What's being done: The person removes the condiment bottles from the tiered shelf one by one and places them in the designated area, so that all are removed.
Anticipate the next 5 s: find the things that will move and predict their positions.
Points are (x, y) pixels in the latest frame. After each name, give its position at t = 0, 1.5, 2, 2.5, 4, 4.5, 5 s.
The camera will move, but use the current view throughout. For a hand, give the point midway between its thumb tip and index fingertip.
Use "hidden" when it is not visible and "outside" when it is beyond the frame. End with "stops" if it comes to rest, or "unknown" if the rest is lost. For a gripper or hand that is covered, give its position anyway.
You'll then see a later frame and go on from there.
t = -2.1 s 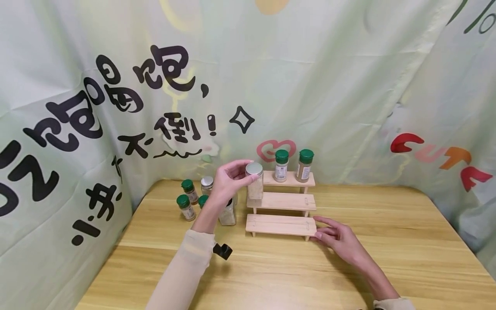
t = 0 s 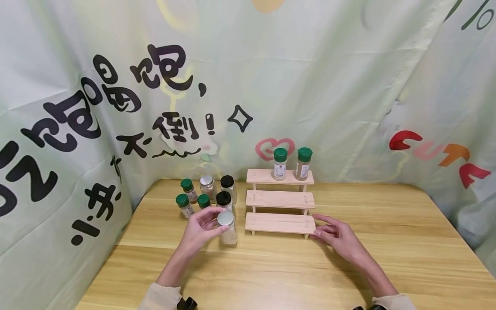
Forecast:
left hand: (230, 221) (225, 225) (226, 213) (245, 201) (276, 161) (283, 154) (286, 154)

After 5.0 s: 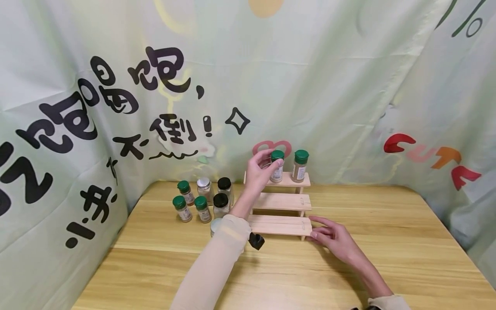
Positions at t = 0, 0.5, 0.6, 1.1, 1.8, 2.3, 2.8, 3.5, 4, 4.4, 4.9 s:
green-capped bottle of pale spice: (277, 166) (276, 167) (276, 167) (272, 174) (247, 191) (225, 208) (207, 216) (197, 229) (197, 232) stops
left hand: (282, 156) (282, 156) (282, 157) (279, 161) (251, 179) (226, 196) (207, 206) (197, 219) (197, 224) stops

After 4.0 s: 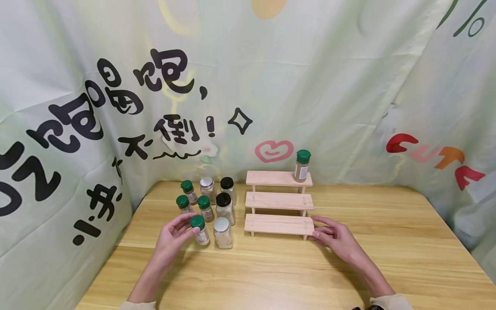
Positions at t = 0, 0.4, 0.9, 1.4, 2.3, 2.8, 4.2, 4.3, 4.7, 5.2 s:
left hand: (200, 223) (202, 225) (202, 226) (199, 226) (218, 210) (238, 204) (277, 178) (279, 176) (291, 167) (298, 159)

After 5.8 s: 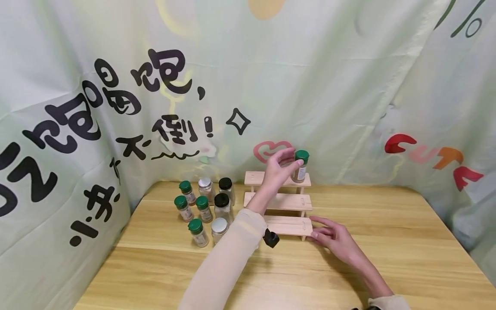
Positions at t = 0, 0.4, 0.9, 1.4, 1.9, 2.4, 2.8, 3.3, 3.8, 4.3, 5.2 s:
green-capped bottle of brown spice: (300, 166) (300, 166) (299, 168) (297, 175) (292, 184) (281, 193) (262, 198) (235, 199) (203, 206) (174, 216) (176, 229)
left hand: (304, 156) (307, 157) (307, 157) (304, 164) (299, 172) (288, 182) (266, 188) (236, 190) (201, 197) (172, 208) (174, 223)

